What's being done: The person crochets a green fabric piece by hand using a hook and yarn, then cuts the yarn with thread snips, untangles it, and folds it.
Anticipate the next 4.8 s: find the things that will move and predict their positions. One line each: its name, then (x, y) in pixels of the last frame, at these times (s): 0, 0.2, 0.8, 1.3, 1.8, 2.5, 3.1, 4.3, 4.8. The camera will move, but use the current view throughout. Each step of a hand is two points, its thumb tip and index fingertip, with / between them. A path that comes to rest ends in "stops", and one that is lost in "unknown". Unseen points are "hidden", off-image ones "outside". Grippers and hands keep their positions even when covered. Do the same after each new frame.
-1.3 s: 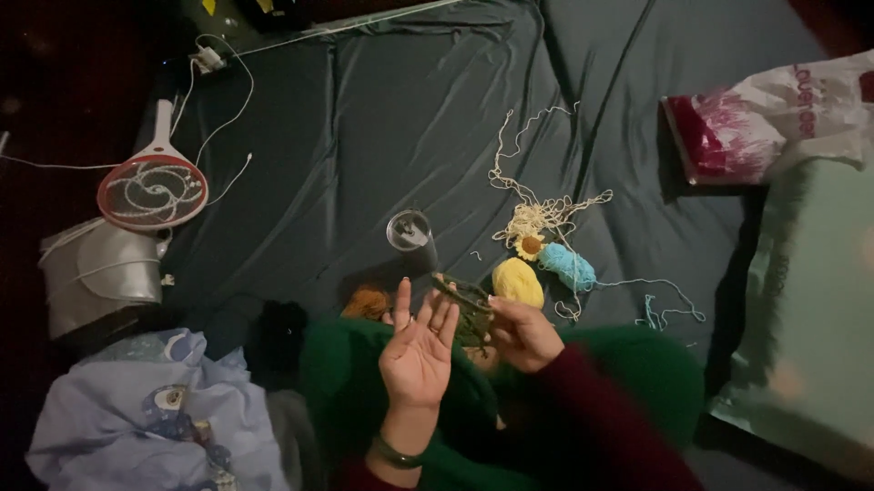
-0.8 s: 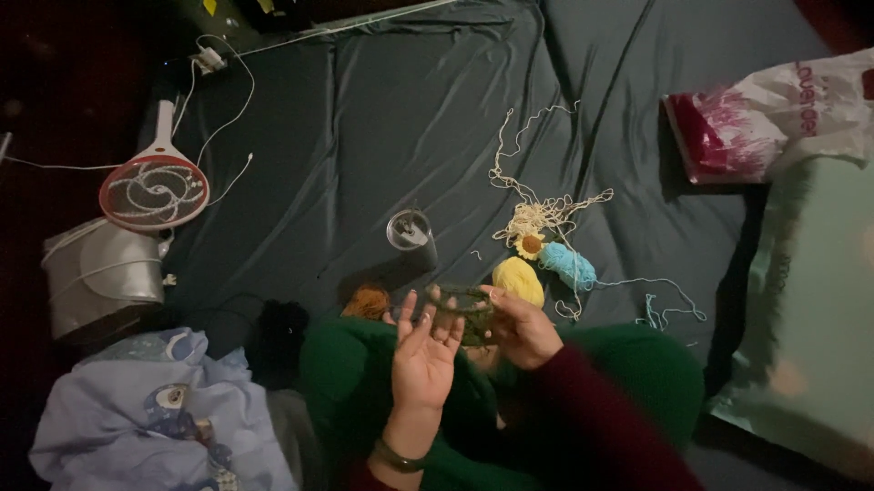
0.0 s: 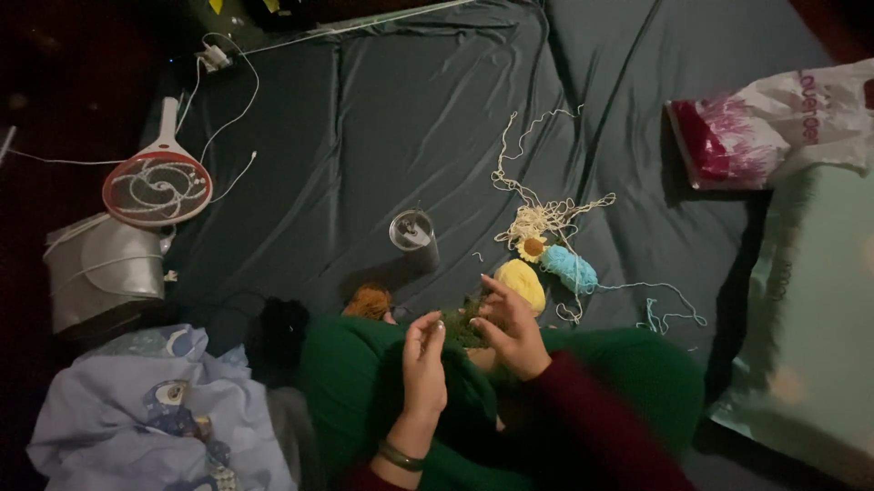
left hand: (438, 325)/(441, 315) (447, 323)/(457, 323) (439, 318)/(447, 327) (443, 324)/(445, 336) (447, 333)/(452, 329) (447, 337)/(452, 329) (440, 334)/(445, 337) (420, 324)/(433, 320) (428, 327)/(442, 314)
right hand: (473, 320)/(482, 277) (472, 337)/(475, 288) (468, 333)/(474, 291) (476, 324)/(483, 285) (476, 324)/(478, 300) (477, 326)/(482, 321) (478, 324)/(479, 324) (481, 325)/(478, 322) (483, 310)/(496, 291)

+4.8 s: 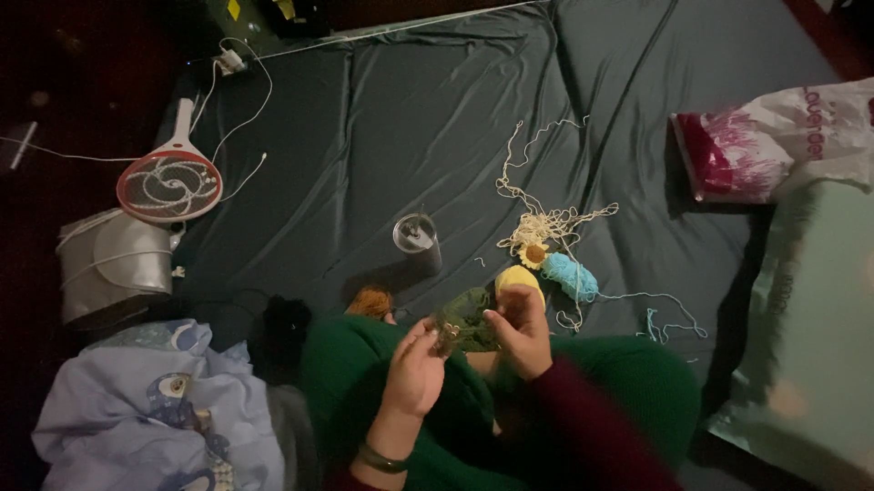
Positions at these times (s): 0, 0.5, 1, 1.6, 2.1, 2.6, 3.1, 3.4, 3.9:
left hand: (433, 329)/(447, 316) (441, 336)/(448, 335) (445, 339)/(449, 334) (439, 328)/(449, 323) (442, 331)/(438, 317) (460, 338)/(450, 315) (460, 337)/(460, 320) (465, 342)/(458, 328) (471, 351)/(466, 333)
right hand: (488, 314)/(502, 295) (509, 298)/(502, 295) (513, 293)/(501, 289) (493, 306)/(487, 286) (483, 315)/(476, 300) (463, 344)/(471, 320) (481, 328)/(473, 319) (487, 322)/(474, 316) (488, 323)/(476, 321)

